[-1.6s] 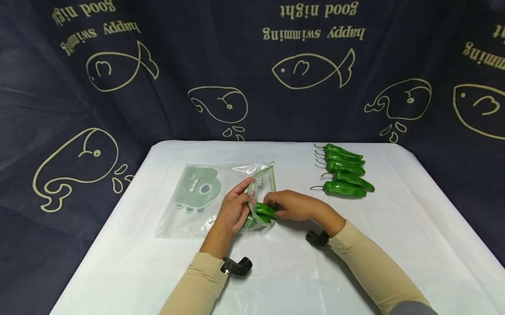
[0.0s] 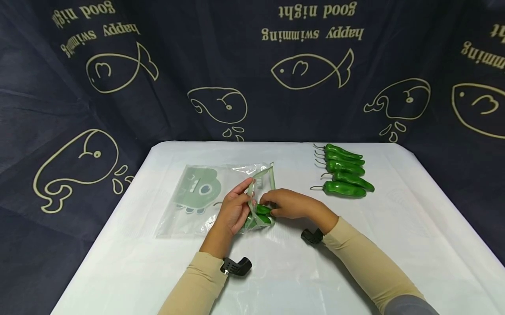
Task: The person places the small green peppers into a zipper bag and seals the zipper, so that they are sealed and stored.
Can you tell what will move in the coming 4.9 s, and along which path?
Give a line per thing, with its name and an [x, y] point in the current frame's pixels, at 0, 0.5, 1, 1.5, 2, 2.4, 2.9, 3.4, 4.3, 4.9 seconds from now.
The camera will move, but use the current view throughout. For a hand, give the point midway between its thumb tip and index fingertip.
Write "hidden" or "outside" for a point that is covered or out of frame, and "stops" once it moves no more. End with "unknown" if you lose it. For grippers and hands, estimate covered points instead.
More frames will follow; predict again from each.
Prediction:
small green pepper: [342, 189] [342, 189] [342, 189] [342, 189] [342, 189] [341, 188] [342, 189] [340, 189] [334, 189] [325, 188]
right hand: [266, 211] [266, 212] [266, 213] [266, 211] [302, 192] [339, 189] [347, 192] [345, 193] [340, 193] [332, 190]

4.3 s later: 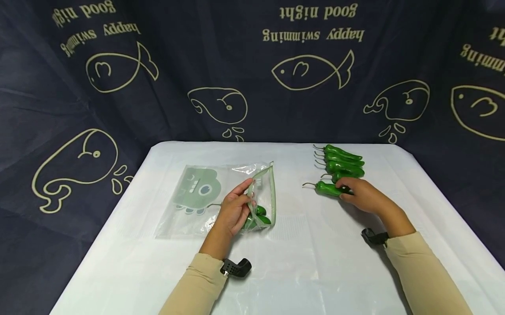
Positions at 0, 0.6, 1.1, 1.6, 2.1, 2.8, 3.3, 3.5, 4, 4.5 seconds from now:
small green pepper: [334, 190] [325, 189] [308, 187] [292, 191] [277, 195] [267, 198] [264, 198] stops
right hand: [340, 193] [332, 191] [314, 187] [297, 192] [283, 197] [272, 199] stops

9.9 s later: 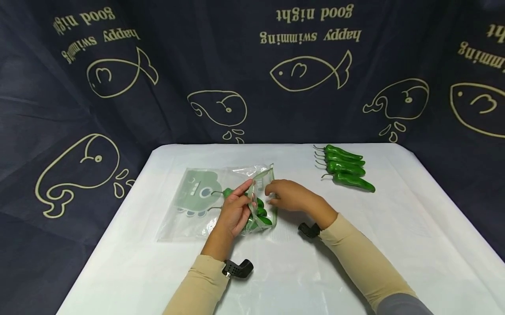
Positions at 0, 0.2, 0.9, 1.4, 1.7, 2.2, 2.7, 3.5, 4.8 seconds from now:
small green pepper: [353, 181] [353, 181] [345, 179] [350, 179] [350, 179] [350, 180] [341, 177] [302, 182] [269, 188]
right hand: [268, 201] [281, 196] [339, 178] [351, 178] [352, 178] [353, 181] [344, 179] [305, 183] [272, 192]

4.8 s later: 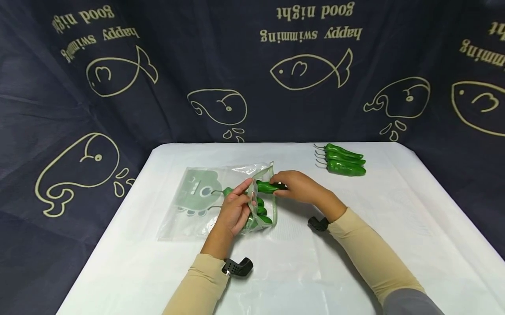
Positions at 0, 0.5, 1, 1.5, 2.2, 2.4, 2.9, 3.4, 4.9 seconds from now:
small green pepper: [269, 187] [265, 188] [264, 190] [262, 193] [261, 191] [261, 191] [260, 192] [257, 191] [250, 188]

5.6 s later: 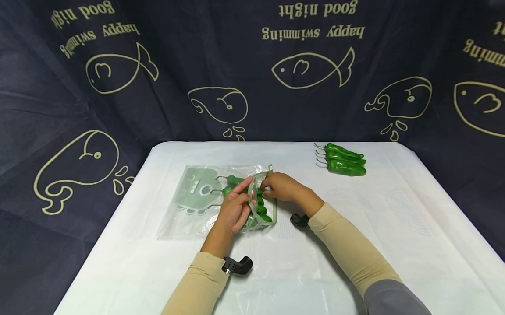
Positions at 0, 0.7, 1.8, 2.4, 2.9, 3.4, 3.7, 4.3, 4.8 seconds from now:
right hand: [263, 195] [271, 186] [333, 171] [349, 169] [349, 171] [347, 171] stops

